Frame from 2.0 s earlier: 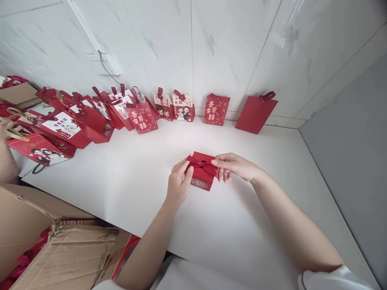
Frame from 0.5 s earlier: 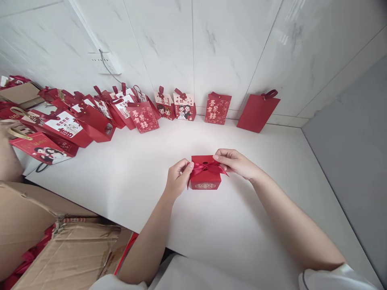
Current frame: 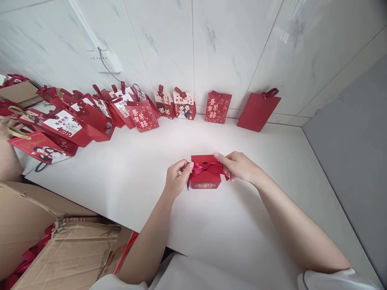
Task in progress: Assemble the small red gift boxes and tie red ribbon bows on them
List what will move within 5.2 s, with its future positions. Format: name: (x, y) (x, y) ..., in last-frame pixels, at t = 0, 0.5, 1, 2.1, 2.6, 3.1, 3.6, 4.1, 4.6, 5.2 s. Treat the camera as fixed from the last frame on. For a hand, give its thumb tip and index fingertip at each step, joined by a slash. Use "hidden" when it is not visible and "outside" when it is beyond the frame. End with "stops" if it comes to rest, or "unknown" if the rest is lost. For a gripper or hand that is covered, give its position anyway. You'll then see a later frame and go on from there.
left hand: (193, 163)/(188, 175) (193, 163)/(188, 174) (192, 164)/(184, 175) (202, 169)/(206, 167) (200, 170)/(203, 169) (190, 165)/(192, 162) (187, 173)/(190, 169) (188, 168)/(185, 165) (190, 166)/(184, 177) (190, 166)/(182, 177)
right hand: (214, 155)/(228, 173) (213, 160)/(223, 172) (214, 159)/(226, 168) (219, 160)/(227, 174) (221, 183)/(230, 192) (218, 162)/(224, 177) (215, 159)/(216, 163) (213, 166)/(216, 167) (212, 161)/(218, 169) (213, 165)/(215, 160)

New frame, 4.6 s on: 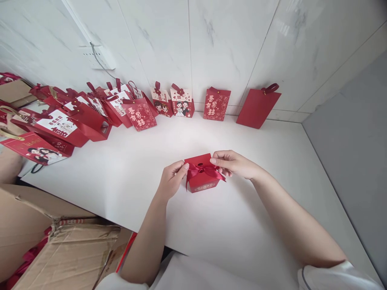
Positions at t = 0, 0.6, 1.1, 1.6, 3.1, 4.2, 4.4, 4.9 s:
small red gift box with ribbon bow: (202, 173) (203, 171) (203, 171) (203, 171) (198, 168) (203, 144) stops
left hand: (188, 165)/(182, 177) (188, 166)/(181, 177) (190, 163)/(182, 174) (190, 162)/(182, 174) (174, 162)/(179, 167) (197, 159)/(188, 140) (195, 157)/(190, 140) (193, 153)/(191, 140)
right hand: (211, 161)/(217, 168) (211, 164)/(214, 159) (213, 157)/(223, 173) (211, 160)/(219, 171) (220, 163)/(218, 161) (221, 148)/(212, 142) (214, 153)/(212, 141) (216, 151)/(211, 139)

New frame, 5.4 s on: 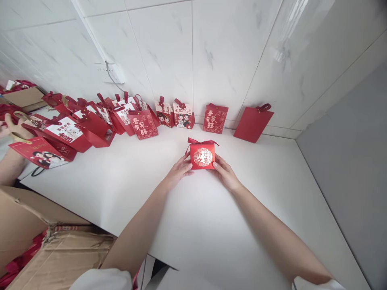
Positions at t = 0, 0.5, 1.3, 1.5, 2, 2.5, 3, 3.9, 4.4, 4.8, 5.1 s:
small red gift box with ribbon bow: (203, 155) (202, 155) (196, 153) (200, 157) (201, 158) (196, 155) (197, 147) (204, 158) (204, 159) (204, 158) (198, 158)
left hand: (192, 164)/(191, 151) (191, 163)/(192, 151) (188, 161)/(189, 153) (190, 162)/(193, 155) (192, 162)/(194, 155) (186, 158)/(191, 157) (190, 164)/(188, 152) (188, 161)/(192, 152) (191, 163)/(191, 152) (191, 163)/(191, 152) (184, 158)/(194, 156)
right hand: (214, 162)/(211, 152) (214, 163)/(211, 152) (203, 178)/(210, 153) (208, 168)/(214, 149) (208, 167)/(212, 149) (211, 167)/(209, 152) (201, 187)/(200, 162) (214, 166)/(211, 151) (213, 166)/(212, 150) (213, 166)/(213, 150) (207, 172)/(215, 151)

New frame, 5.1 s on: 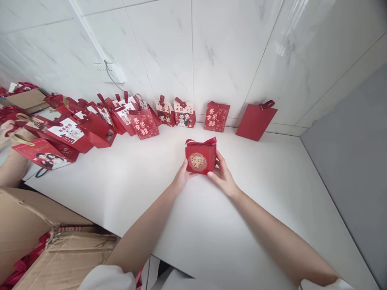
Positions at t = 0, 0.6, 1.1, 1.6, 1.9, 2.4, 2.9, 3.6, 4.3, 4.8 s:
small red gift box with ribbon bow: (200, 157) (194, 157) (198, 155) (201, 154) (198, 155) (194, 154) (178, 152) (179, 151) (197, 154) (200, 161)
left hand: (186, 158)/(196, 155) (177, 156)/(186, 150) (198, 168)/(192, 153) (194, 168)/(186, 155) (192, 168)/(182, 156) (192, 162)/(188, 155) (173, 156)/(191, 154) (169, 155)/(186, 152) (201, 172)/(183, 152) (191, 167)/(188, 155)
right hand: (210, 172)/(217, 150) (205, 178)/(209, 157) (208, 174)/(212, 154) (210, 175)/(218, 156) (208, 179)/(213, 162) (202, 187)/(195, 169) (205, 182)/(197, 168) (204, 182)/(194, 173) (219, 169)/(217, 159) (218, 171)/(213, 174)

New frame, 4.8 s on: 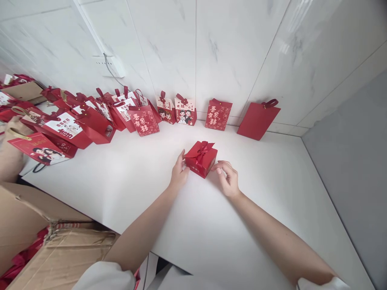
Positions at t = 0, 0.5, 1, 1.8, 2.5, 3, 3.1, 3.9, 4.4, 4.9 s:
small red gift box with ribbon bow: (201, 159) (197, 164) (197, 166) (196, 171) (197, 171) (197, 172) (196, 172) (193, 176) (194, 178) (196, 177)
left hand: (191, 165)/(188, 153) (190, 161)/(189, 153) (188, 161)/(186, 162) (184, 156)/(179, 156) (198, 166)/(192, 156) (188, 159)/(188, 154) (182, 159)/(183, 157) (185, 161)/(184, 165) (187, 164)/(188, 157) (197, 171)/(197, 170)
right hand: (218, 169)/(213, 172) (214, 170)/(217, 155) (201, 176)/(199, 161) (203, 175)/(199, 164) (212, 177)/(212, 178) (209, 184)/(210, 183) (206, 183)/(206, 180) (192, 197)/(183, 192) (217, 182)/(212, 183) (209, 160)/(211, 174)

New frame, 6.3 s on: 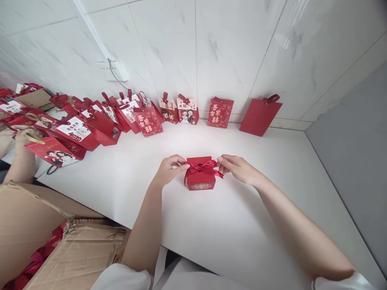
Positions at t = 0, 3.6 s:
right hand: (219, 157)/(219, 169) (211, 176)/(211, 167)

